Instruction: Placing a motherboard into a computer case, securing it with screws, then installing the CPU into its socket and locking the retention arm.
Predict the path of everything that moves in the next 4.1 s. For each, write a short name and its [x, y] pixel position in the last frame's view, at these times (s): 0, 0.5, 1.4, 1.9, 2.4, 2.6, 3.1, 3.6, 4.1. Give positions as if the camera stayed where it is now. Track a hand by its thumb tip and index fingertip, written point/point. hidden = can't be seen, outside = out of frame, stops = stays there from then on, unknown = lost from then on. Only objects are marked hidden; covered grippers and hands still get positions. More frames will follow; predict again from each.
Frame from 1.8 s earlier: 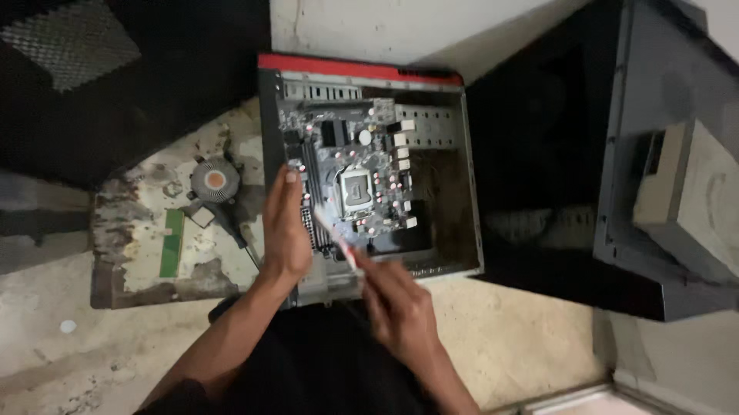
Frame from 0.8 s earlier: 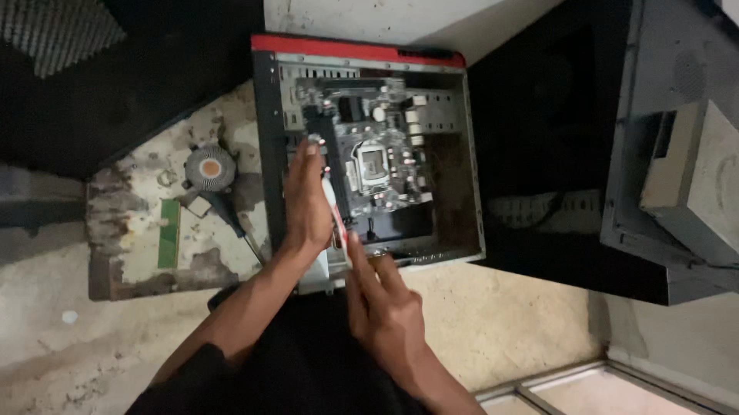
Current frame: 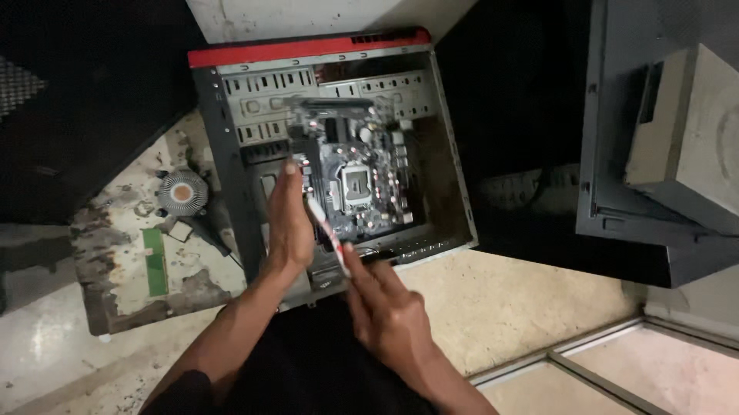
black motherboard: [350, 171] [369, 170] [354, 184] [332, 182] [324, 210] [323, 215] [357, 171] [331, 177] [296, 153]
red and white toothbrush: [333, 237] [356, 160] [412, 155] [368, 171] [338, 203] [335, 217] [430, 153] [404, 125] [401, 153]
left hand: [289, 169]/[300, 154] [329, 173]/[315, 163] [321, 187]/[302, 173] [286, 123]/[333, 101] [280, 136]/[314, 121] [267, 130]/[300, 123] [291, 130]/[282, 147] [281, 181]/[276, 171] [270, 171]/[241, 165]
right hand: [349, 285]/[351, 248] [380, 205]/[372, 177] [399, 167]/[398, 155] [348, 190]/[345, 191] [368, 228]/[345, 199] [371, 243]/[349, 229] [406, 177]/[411, 174] [384, 138]/[382, 146] [402, 179]/[391, 185]

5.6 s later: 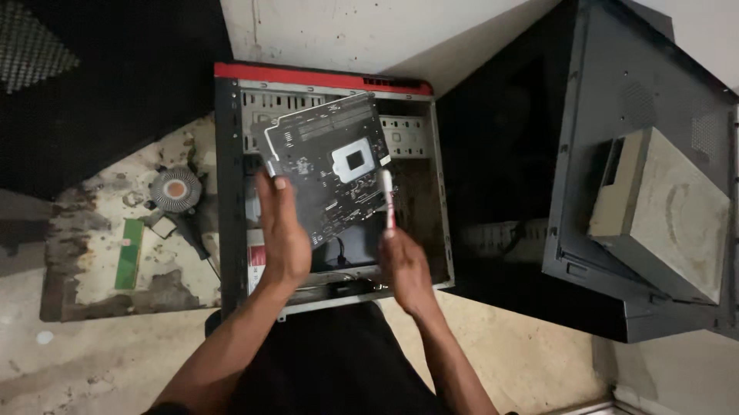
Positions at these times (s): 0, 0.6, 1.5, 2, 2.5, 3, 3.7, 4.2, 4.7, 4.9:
black motherboard: [330, 168] [336, 173] [346, 188] [341, 191] [350, 195] [323, 182] [313, 171] [306, 170] [323, 162] [331, 165]
red and white toothbrush: [389, 210] [391, 205] [402, 184] [387, 178] [378, 178] [375, 201] [356, 253] [354, 248] [364, 238] [403, 218]
left hand: [280, 174]/[269, 151] [288, 183]/[272, 157] [295, 190]/[307, 169] [294, 198]/[305, 183] [305, 203]/[300, 181] [271, 187]/[260, 172] [248, 184]/[254, 156] [238, 188]/[245, 180] [264, 173]/[283, 173] [260, 174]/[278, 168]
right hand: [389, 236]/[375, 257] [395, 229]/[379, 251] [398, 221]/[400, 208] [377, 211]/[390, 175] [372, 220]/[383, 184] [368, 241]/[378, 204] [363, 291]/[368, 259] [356, 289]/[360, 255] [354, 280]/[376, 236] [379, 251]/[405, 216]

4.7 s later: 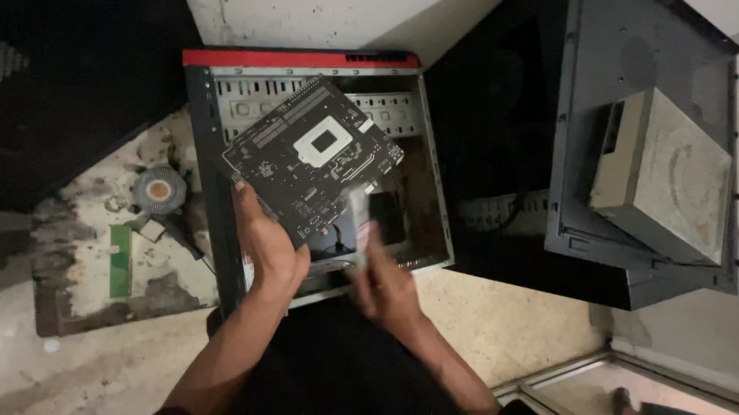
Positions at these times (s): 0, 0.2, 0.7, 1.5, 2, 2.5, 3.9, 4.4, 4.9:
black motherboard: [312, 157] [320, 160] [315, 163] [310, 162] [310, 159] [308, 155] [297, 170] [321, 178] [320, 191]
red and white toothbrush: [361, 231] [400, 208] [382, 224] [378, 224] [346, 246] [346, 254] [379, 225] [330, 274] [365, 191]
left hand: [249, 175]/[270, 172] [246, 177]/[264, 168] [242, 177]/[269, 171] [240, 173]/[264, 172] [235, 171]/[261, 168] [227, 164]/[255, 163] [229, 198]/[213, 163] [253, 198]/[275, 159] [247, 192]/[257, 161]
right hand: [354, 274]/[373, 228] [377, 243]/[402, 205] [368, 249]/[374, 232] [375, 240]/[373, 230] [350, 261]/[347, 248] [356, 256]/[348, 253] [379, 253]/[370, 251] [337, 305]/[344, 289] [378, 227]/[379, 213]

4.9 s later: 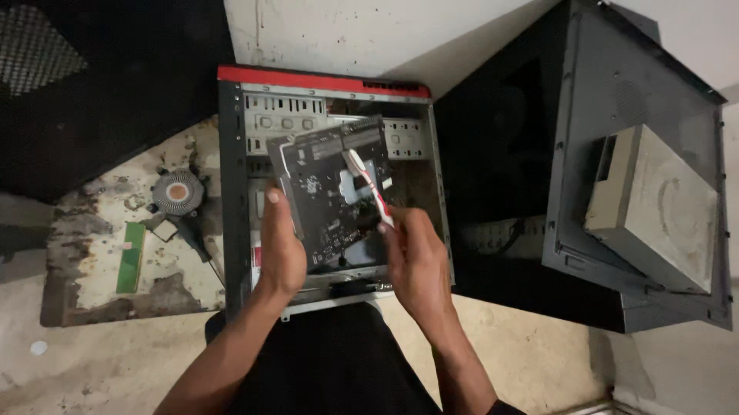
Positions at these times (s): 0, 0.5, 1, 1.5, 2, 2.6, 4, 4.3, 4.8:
black motherboard: [335, 190] [345, 201] [278, 197] [90, 222] [106, 258] [100, 252] [106, 257] [100, 261] [88, 257]
red and white toothbrush: [375, 196] [344, 202] [405, 192] [387, 210] [378, 215] [383, 213] [392, 228] stops
left hand: [272, 182]/[279, 160] [303, 184]/[314, 164] [259, 218]/[233, 173] [85, 296]/[76, 253] [133, 309]/[140, 276] [122, 286]/[140, 275] [128, 287]/[140, 273] [123, 290]/[138, 276] [119, 279]/[126, 274]
right hand: [385, 230]/[387, 217] [349, 240]/[350, 237] [403, 224]/[408, 215] [393, 241]/[399, 227] [383, 245]/[389, 231] [386, 241]/[393, 230] [389, 244]/[402, 237] stops

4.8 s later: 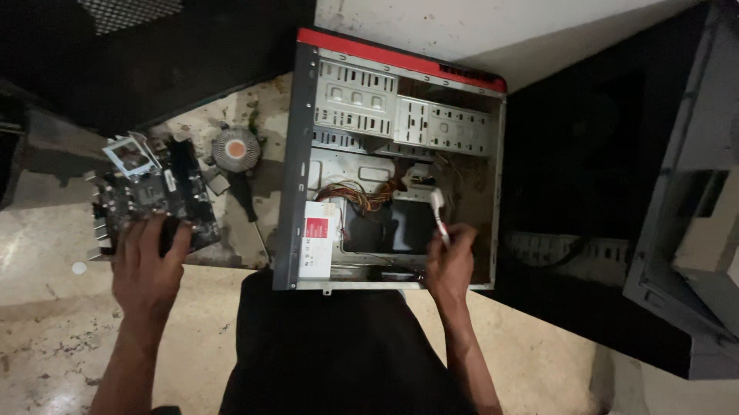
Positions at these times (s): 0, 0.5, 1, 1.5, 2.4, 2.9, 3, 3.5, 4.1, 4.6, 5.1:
black motherboard: [152, 198] [188, 163] [149, 190] [163, 210] [163, 205] [163, 202] [166, 201] [167, 209] [175, 206] [189, 204] [197, 200]
red and white toothbrush: [441, 224] [371, 189] [370, 179] [339, 183] [347, 137] [368, 170] [355, 157] [355, 164] [354, 172] [362, 177] [369, 181]
multicolored power cable bundle: [359, 197] [355, 194] [347, 189] [341, 175] [333, 168] [338, 172] [337, 172] [331, 177] [329, 173] [330, 174] [351, 157]
thin power cable with white connector: [345, 234] [345, 234] [345, 234] hidden hidden hidden hidden hidden hidden hidden [353, 210]
left hand: [177, 224]/[185, 220] [198, 210]/[197, 212] [148, 223]/[77, 201] [159, 237]/[108, 218] [158, 233]/[106, 212] [167, 232]/[115, 209] [166, 229]/[116, 207] [165, 238]/[121, 215] [175, 234]/[127, 208] [187, 230]/[141, 204] [191, 223]/[153, 198]
right hand: [438, 234]/[449, 234] [376, 209]/[376, 184] [367, 204]/[375, 193] [362, 171]/[363, 158] [349, 152]/[358, 141] [357, 194]/[355, 194] [337, 180]/[335, 181] [336, 135]/[347, 115] [334, 128]/[339, 153] [334, 126]/[330, 115] [359, 203]/[356, 200]

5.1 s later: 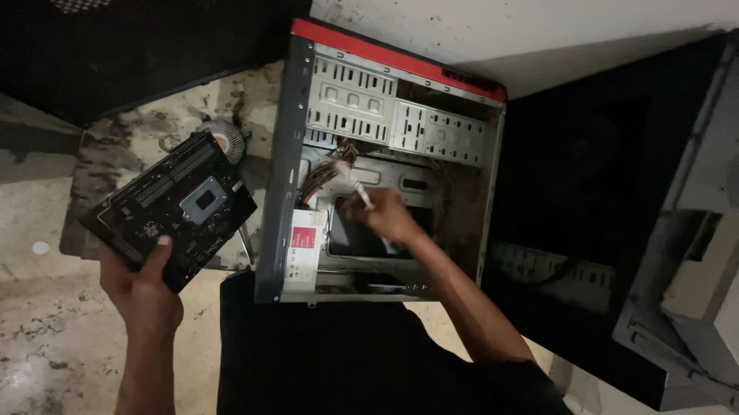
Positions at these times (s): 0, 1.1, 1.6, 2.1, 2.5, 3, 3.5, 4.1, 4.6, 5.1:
black motherboard: [171, 212] [174, 215] [147, 210] [242, 183] [380, 206] [306, 228] [355, 230] [370, 212] [368, 216] [383, 213]
red and white toothbrush: [359, 191] [381, 213] [452, 321] [484, 300] [445, 239] [433, 181] [433, 103] [427, 196] hidden hidden
thin power cable with white connector: [341, 221] [346, 224] [431, 318] [421, 317] stops
left hand: [164, 238]/[120, 210] [170, 240]/[126, 212] [140, 239]/[86, 216] [220, 218]/[177, 178] [371, 221]/[352, 192] [291, 254]/[270, 221] [338, 254]/[322, 225] [353, 227]/[337, 204] [349, 234]/[335, 202] [359, 228]/[346, 206]
right hand: [348, 214]/[345, 210] [366, 246]/[364, 239] [440, 340]/[429, 334] [467, 310]/[456, 303] [439, 253]/[441, 245] [411, 191]/[413, 180] [391, 141]/[389, 139] [421, 222]/[421, 219] [422, 151]/[411, 155] [423, 149]/[411, 154]

